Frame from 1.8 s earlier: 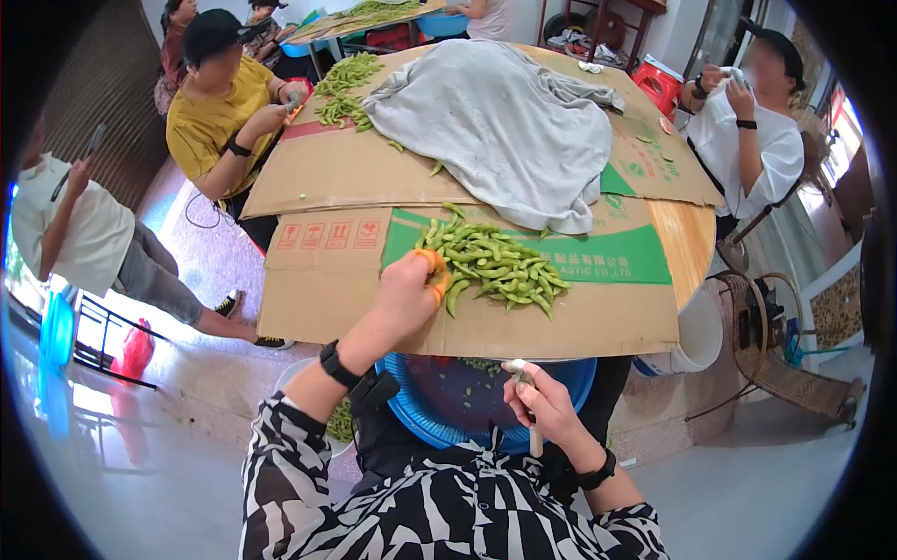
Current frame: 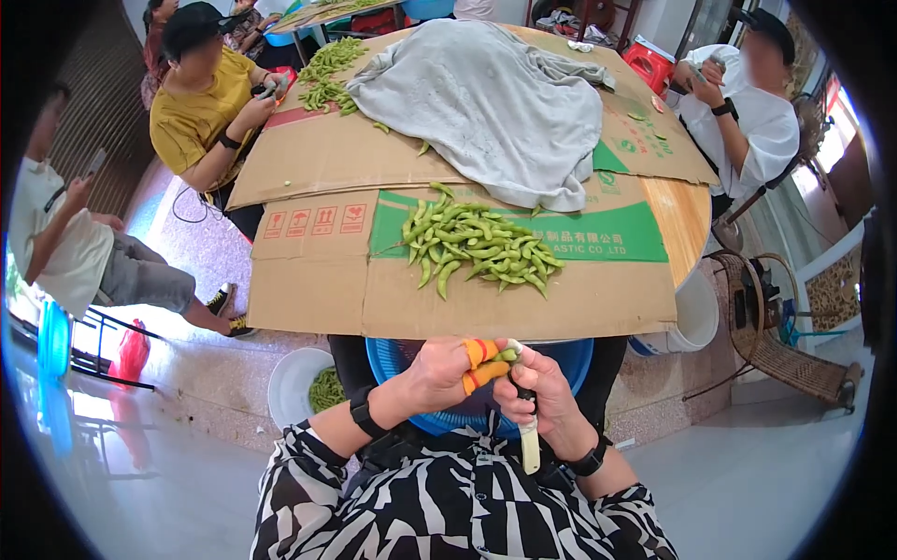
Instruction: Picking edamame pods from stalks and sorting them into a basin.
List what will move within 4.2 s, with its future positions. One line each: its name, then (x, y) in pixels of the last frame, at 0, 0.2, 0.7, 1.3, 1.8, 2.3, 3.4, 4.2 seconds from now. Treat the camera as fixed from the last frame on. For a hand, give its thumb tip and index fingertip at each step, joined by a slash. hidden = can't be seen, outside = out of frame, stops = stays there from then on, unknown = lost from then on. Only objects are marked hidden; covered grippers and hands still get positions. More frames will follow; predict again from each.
small knife with cream handle: (527, 416) (527, 416) (521, 399) (522, 368) (512, 375) (514, 389) (522, 407) (517, 415)
green edamame pod: (506, 356) (513, 347) (511, 344) (477, 382) hidden hidden hidden hidden
green edamame pod: hidden hidden hidden hidden hidden (471, 314) (496, 355) (490, 358)
left hand: (493, 371)/(499, 347) (505, 365)/(507, 341) (488, 336)/(505, 334) (461, 393)/(471, 372) (447, 303)/(436, 294) (458, 323)/(460, 315) (477, 352)/(488, 347) (485, 372)/(488, 356)
right hand: (519, 368)/(497, 344) (524, 366)/(502, 336) (517, 359)/(502, 328) (501, 372)/(505, 356) (503, 380)/(496, 356) (506, 355)/(490, 323) (513, 369)/(488, 346) (509, 366)/(483, 347)

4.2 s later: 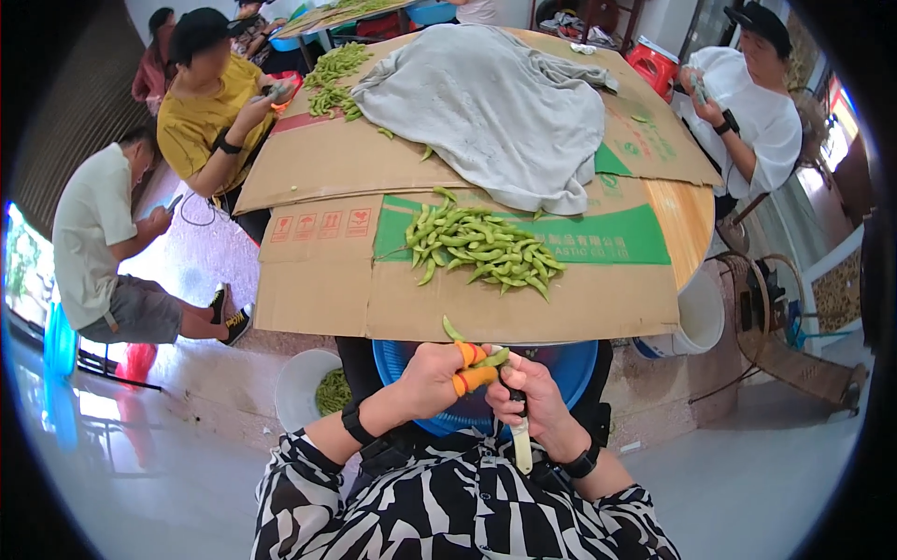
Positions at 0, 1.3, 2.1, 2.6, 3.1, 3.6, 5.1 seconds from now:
small knife with cream handle: (519, 416) (510, 379) (510, 385) (488, 381) (530, 401) (510, 417) (529, 414)
green edamame pod: (492, 360) (482, 389) (490, 390) (473, 380) hidden hidden hidden
curved green edamame pod: (451, 329) (451, 329) (451, 329) (451, 329) (451, 329) (458, 342) (499, 369)
left hand: (487, 373)/(490, 357) (472, 400)/(466, 400) (469, 406)/(466, 395) (468, 385)/(467, 386) (352, 399)/(340, 389) (451, 348)/(464, 330) (493, 374)/(498, 354)
right hand: (511, 368)/(485, 349) (499, 386)/(492, 374) (496, 394)/(492, 388) (479, 388)/(477, 380) (498, 381)/(498, 379) (502, 384)/(487, 384) (517, 378)/(496, 356)

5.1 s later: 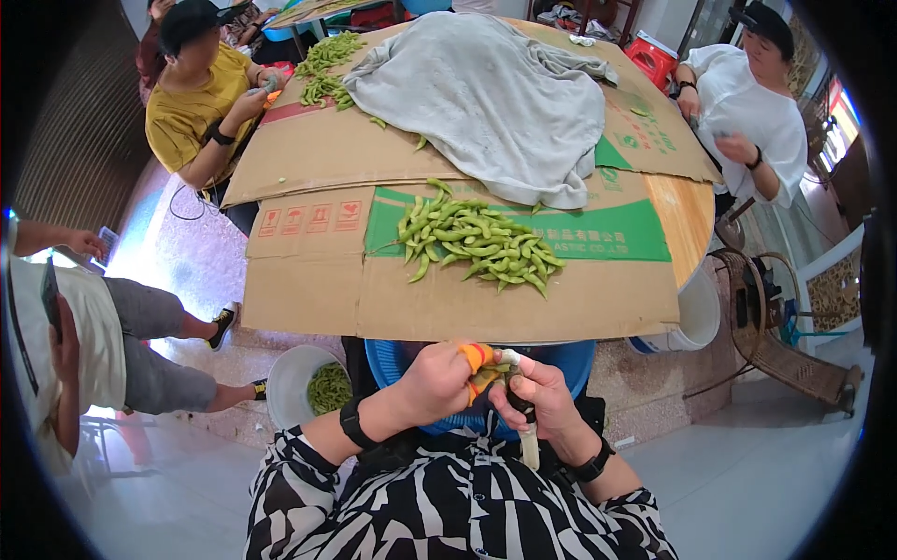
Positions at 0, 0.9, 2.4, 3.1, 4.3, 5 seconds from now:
small knife with cream handle: (526, 416) (524, 377) (502, 383) (507, 403) (516, 407) (514, 401)
curved green edamame pod: (495, 370) (499, 370) (477, 390) hidden hidden hidden
left hand: (489, 374)/(494, 354) (490, 392)/(494, 376) (464, 393)/(461, 387) (415, 243)/(415, 229) (480, 348)/(492, 346) (477, 348)/(488, 337)
right hand: (513, 379)/(491, 356) (503, 374)/(509, 358) (485, 390)/(485, 378) (503, 369)/(490, 368) (512, 370)/(487, 337) (508, 368)/(489, 334)

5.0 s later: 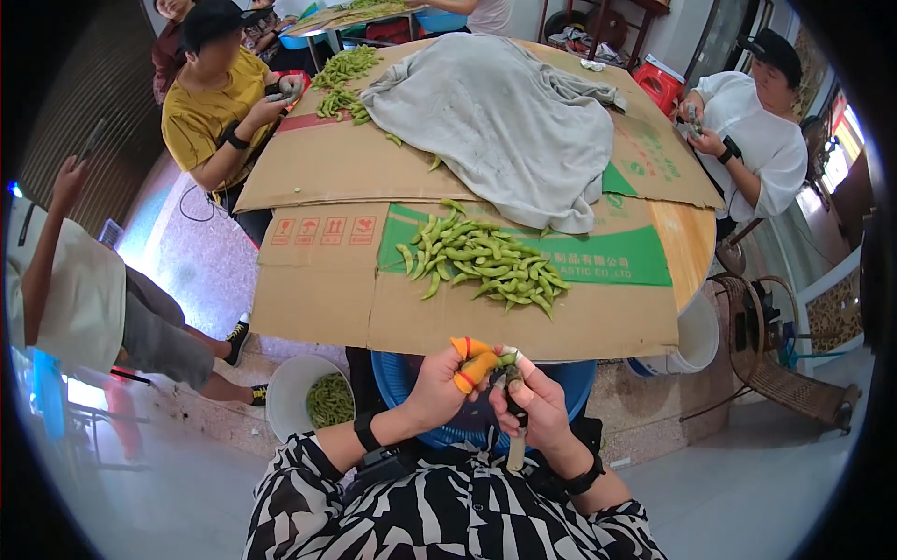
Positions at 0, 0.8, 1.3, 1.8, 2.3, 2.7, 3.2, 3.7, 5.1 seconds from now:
small knife with cream handle: (519, 417) (513, 416) (514, 418) (518, 424) (516, 426) (513, 411) (515, 387) (515, 395) (507, 419)
small bunch of edamame pods: (502, 361) (498, 360) (500, 370) (500, 369) (500, 365) (506, 350) (492, 373) (485, 402) (485, 382)
left hand: (484, 365)/(495, 355) (481, 366)/(491, 357) (486, 377)/(491, 363) (484, 371)/(496, 361) (492, 381)/(494, 361) (489, 357)/(496, 347) (477, 391)/(484, 376) (468, 405)/(474, 397) (470, 398)/(476, 380)
right hand: (514, 385)/(497, 351) (508, 384)/(495, 351) (510, 383)/(490, 359) (516, 379)/(490, 364) (514, 376)/(491, 359) (513, 366)/(497, 342) (496, 381)/(501, 357) (498, 399)/(496, 381) (489, 389)/(484, 391)

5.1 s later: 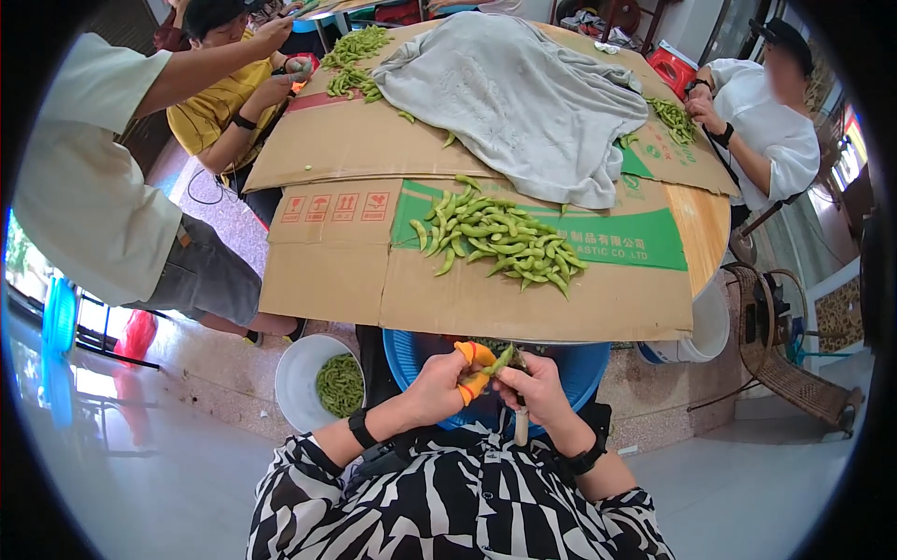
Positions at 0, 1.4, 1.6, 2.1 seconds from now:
left hand: (483, 378)/(489, 360) (347, 391)/(344, 383) (397, 296)/(391, 291) (422, 241)/(413, 235)
right hand: (503, 370)/(497, 372) (516, 358)/(506, 363) (501, 376)/(491, 381) (498, 375)/(482, 361)

